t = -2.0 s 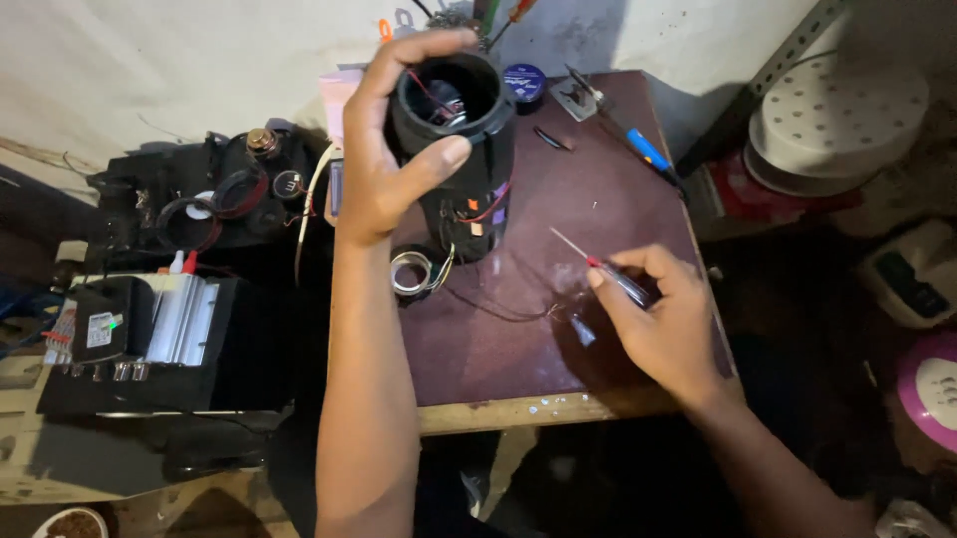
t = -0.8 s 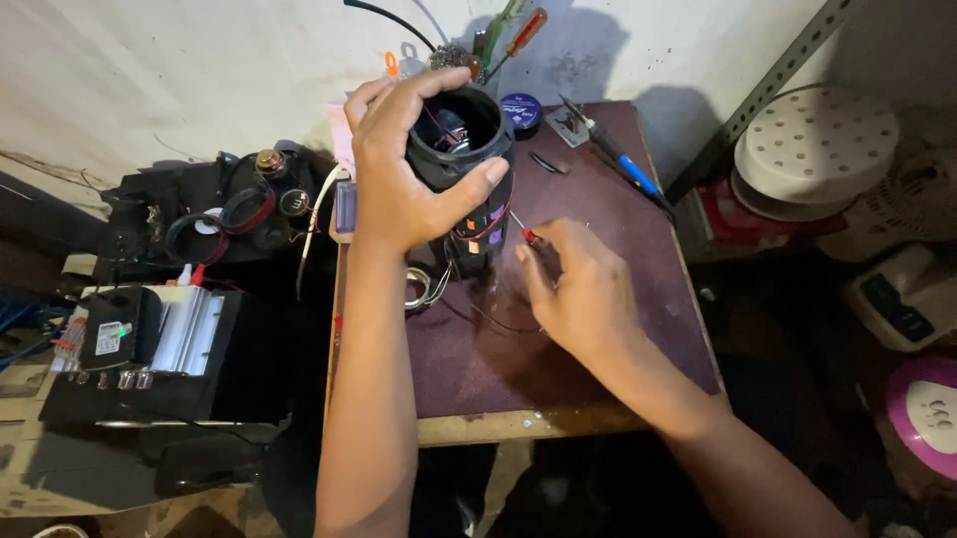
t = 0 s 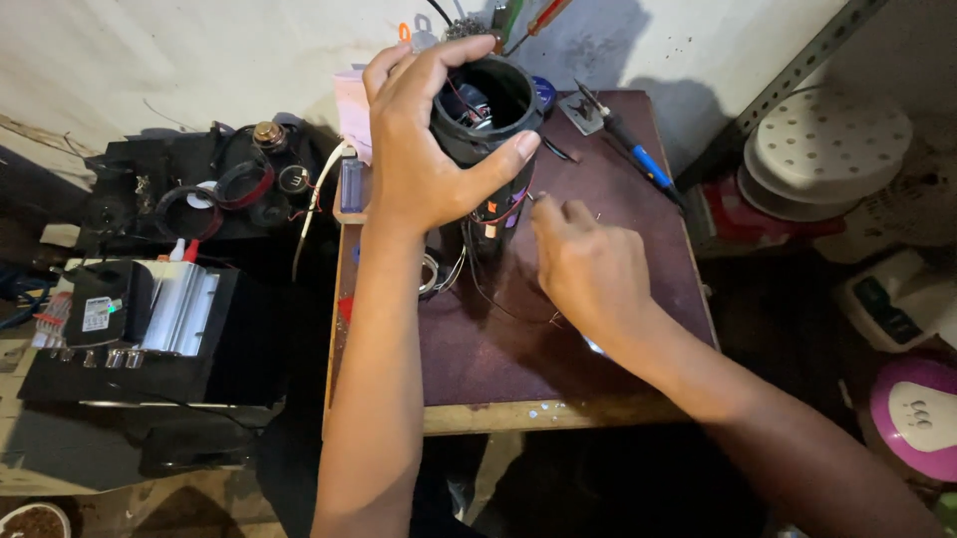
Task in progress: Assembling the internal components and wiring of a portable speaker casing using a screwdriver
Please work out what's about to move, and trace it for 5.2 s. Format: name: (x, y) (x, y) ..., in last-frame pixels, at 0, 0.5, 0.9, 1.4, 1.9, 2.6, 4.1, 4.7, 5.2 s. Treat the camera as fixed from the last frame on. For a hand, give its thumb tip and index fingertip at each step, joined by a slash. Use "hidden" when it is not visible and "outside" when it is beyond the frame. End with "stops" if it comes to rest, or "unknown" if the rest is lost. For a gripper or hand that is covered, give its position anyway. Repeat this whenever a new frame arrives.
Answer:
small screwdriver with clear and red handle: (538, 205) (552, 226) (549, 225) (555, 224) (544, 211) (565, 238) (546, 220) (561, 227) (573, 267)
left hand: (531, 139)/(492, 51) (530, 139)/(489, 51) (529, 140)/(487, 52) (532, 139)/(489, 53) (532, 138)/(488, 52) (534, 137)/(492, 52) (533, 135)/(491, 50) (532, 137)/(486, 49) (551, 149)/(466, 7)
right hand: (542, 231)/(548, 217) (540, 228)/(538, 204) (544, 230)/(556, 255) (537, 222)/(558, 230) (539, 205)/(544, 229) (603, 218)/(549, 258) (544, 212)/(546, 233) (550, 232)/(554, 236) (562, 279)/(578, 271)

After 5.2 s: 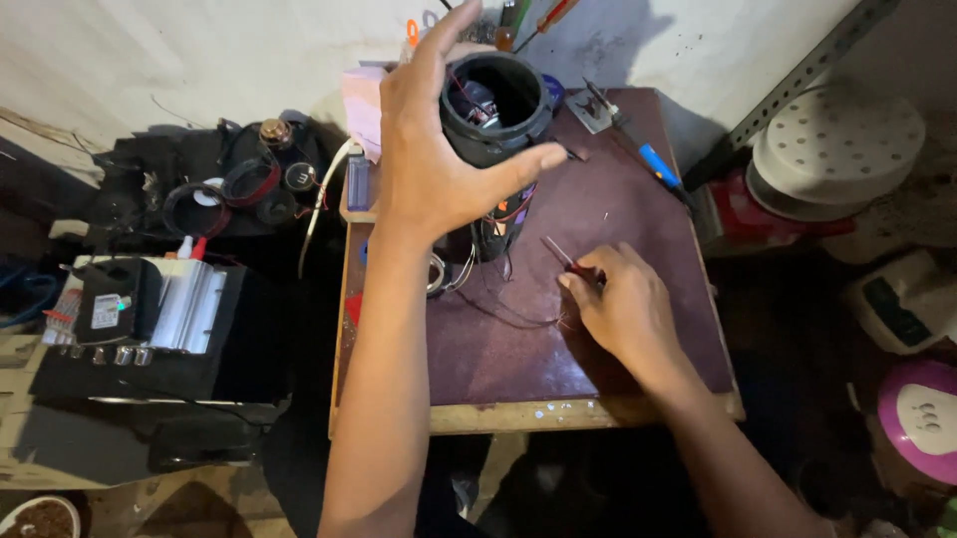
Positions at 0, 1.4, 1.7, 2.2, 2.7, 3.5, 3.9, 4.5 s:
black cylindrical speaker casing: (493, 154) (560, 199) (594, 212) (576, 208) (576, 198) (518, 123) (489, 131) (491, 147)
small screwdriver with clear and red handle: (579, 269) hidden hidden hidden hidden hidden (582, 291) (582, 291)
left hand: (558, 154)/(474, 11) (621, 251)/(613, 121) (631, 269)/(683, 124) (628, 260)/(691, 207) (629, 245)/(687, 192) (558, 168)/(499, 35) (524, 152)/(471, 38) (528, 156)/(480, 69)
right hand: (567, 281)/(583, 274) (578, 145)/(525, 163) (570, 146)/(527, 164) (567, 183)/(546, 197) (573, 180)/(560, 195) (556, 185)/(542, 186) (587, 216)/(553, 210) (608, 196)/(582, 196)

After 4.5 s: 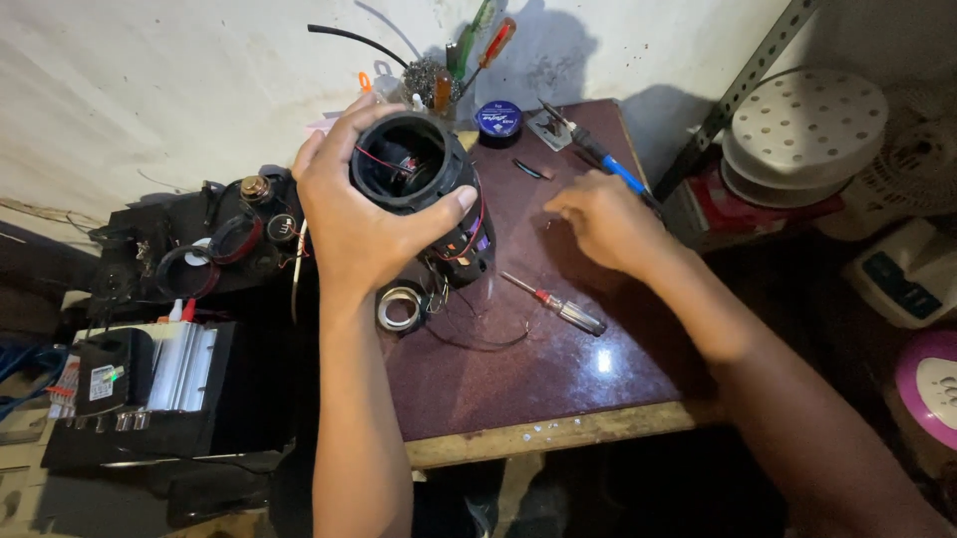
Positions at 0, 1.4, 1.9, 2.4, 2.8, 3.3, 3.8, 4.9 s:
black cylindrical speaker casing: (428, 191) (441, 192) (439, 195) (442, 202) (537, 231) (559, 206) (414, 181) (424, 201)
small screwdriver with clear and red handle: (559, 306) (547, 251) (545, 254) (540, 290) (539, 291) (539, 293) (538, 295) (551, 245)
left hand: (464, 196)/(408, 122) (489, 203)/(431, 109) (486, 198)/(430, 110) (489, 212)/(436, 126) (598, 282)/(571, 177) (639, 281)/(665, 218) (419, 204)/(357, 105) (468, 199)/(398, 126)
right hand: (573, 210)/(548, 214) (540, 259)/(534, 243) (530, 264)/(525, 246) (533, 298)/(536, 280) (584, 255)/(580, 208) (587, 196)/(583, 188) (537, 316)/(546, 288) (561, 260)/(555, 240)

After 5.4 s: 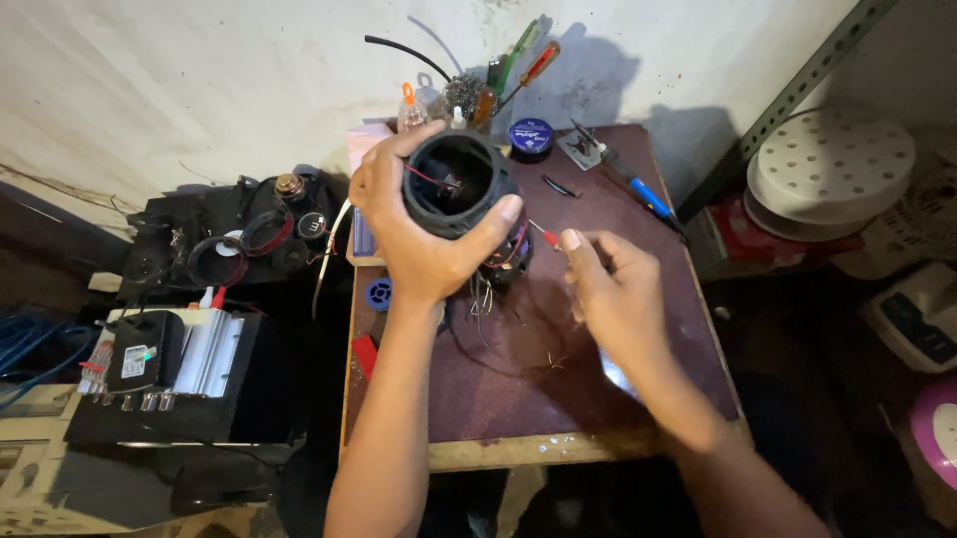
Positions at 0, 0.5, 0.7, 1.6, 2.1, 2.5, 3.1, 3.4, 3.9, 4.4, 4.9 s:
black cylindrical speaker casing: (470, 205) (488, 198) (487, 199) (486, 202) (482, 204) (486, 204) (485, 205) (480, 212) (564, 251) (573, 250) (436, 198)
small screwdriver with clear and red handle: (559, 244) (559, 240) (562, 247) (564, 246) (555, 256) (565, 251) (580, 298) hidden hidden hidden (576, 312)
left hand: (512, 200)/(447, 134) (540, 206)/(473, 133) (536, 204)/(470, 131) (538, 208)/(471, 134) (536, 210)/(469, 136) (538, 210)/(472, 137) (534, 205)/(465, 135) (537, 224)/(464, 147) (636, 350)/(656, 275) (627, 287)/(576, 200) (483, 202)/(404, 131)
right hand: (563, 240)/(562, 256) (565, 235)/(568, 268) (553, 243)/(566, 250) (549, 243)/(564, 263) (548, 241)/(559, 274) (542, 260)/(569, 265) (569, 311)/(587, 299) (556, 273)/(566, 266) (581, 215)/(571, 234) (578, 232)/(569, 218) (587, 273)/(586, 256)

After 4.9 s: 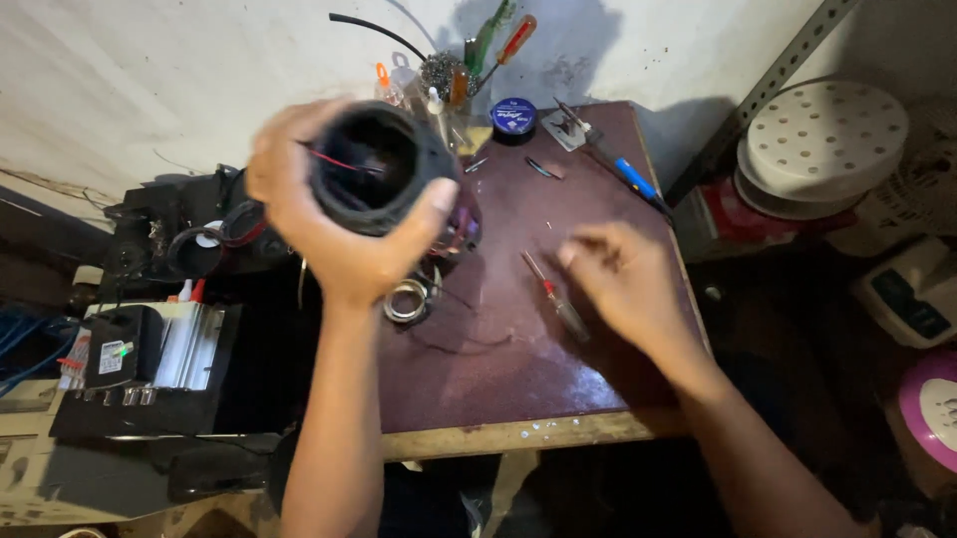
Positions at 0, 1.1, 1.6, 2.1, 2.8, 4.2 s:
black cylindrical speaker casing: (392, 182) (427, 214) (440, 212) (460, 210) (457, 206) (442, 207)
small screwdriver with clear and red handle: (556, 296) (547, 274) (548, 273) (540, 281) hidden hidden
left hand: (440, 185)/(355, 112) (443, 220)/(414, 137) (477, 207)/(425, 131) (436, 174)/(456, 112) (437, 136)/(460, 112) (440, 141)/(458, 125)
right hand: (567, 256)/(566, 238) (540, 282)/(547, 263) (544, 277)/(549, 261) (548, 266)/(556, 239) (446, 230)/(476, 181) (424, 237)/(482, 195)

